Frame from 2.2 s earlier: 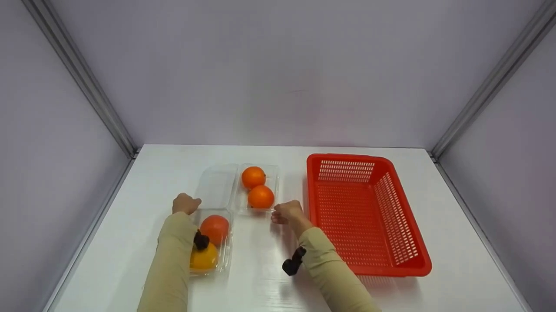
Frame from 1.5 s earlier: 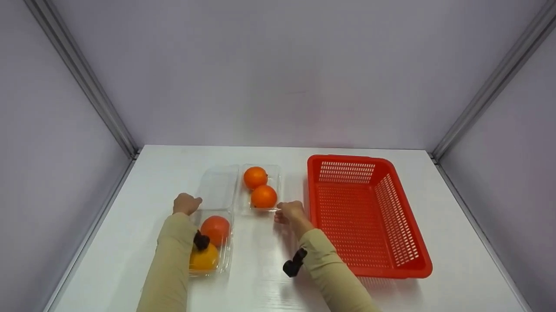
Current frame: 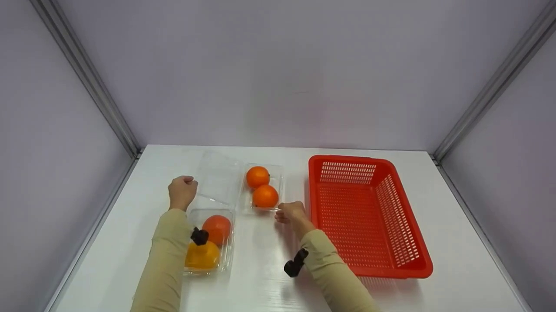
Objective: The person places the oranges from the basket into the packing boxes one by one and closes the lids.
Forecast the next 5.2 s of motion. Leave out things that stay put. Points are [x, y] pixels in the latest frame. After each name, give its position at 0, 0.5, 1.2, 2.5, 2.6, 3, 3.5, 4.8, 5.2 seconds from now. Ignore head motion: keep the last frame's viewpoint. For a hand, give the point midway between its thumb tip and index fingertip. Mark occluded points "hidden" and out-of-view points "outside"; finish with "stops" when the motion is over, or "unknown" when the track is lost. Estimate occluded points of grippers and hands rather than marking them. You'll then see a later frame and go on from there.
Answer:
left hand: [196, 178] [200, 174] [210, 170] [229, 169] [231, 169] [238, 170] [244, 172] [259, 181] [262, 185]

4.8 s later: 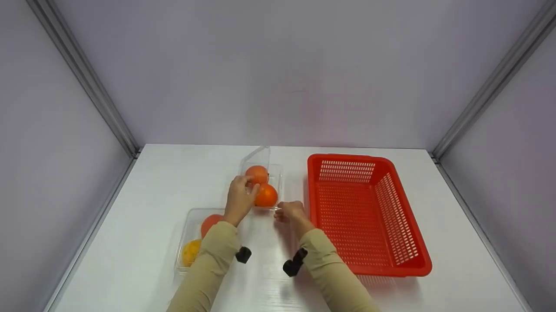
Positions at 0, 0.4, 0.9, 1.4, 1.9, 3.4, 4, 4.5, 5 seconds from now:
left hand: [258, 180] [261, 184] [265, 189] [267, 196] [270, 202] [254, 188] [255, 188] stops

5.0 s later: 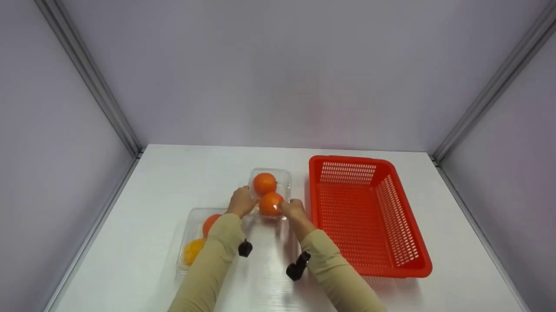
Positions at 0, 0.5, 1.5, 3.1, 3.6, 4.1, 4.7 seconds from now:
clear plastic clamshell box with two oranges: [269, 194] [269, 199] [269, 212] [270, 218] [268, 220] [267, 228] [267, 231]
left hand: [256, 193] [259, 199] [261, 216] [261, 213] [260, 217] [261, 228] [260, 231]
right hand: [287, 201] [284, 208] [284, 219] [296, 197] unknown

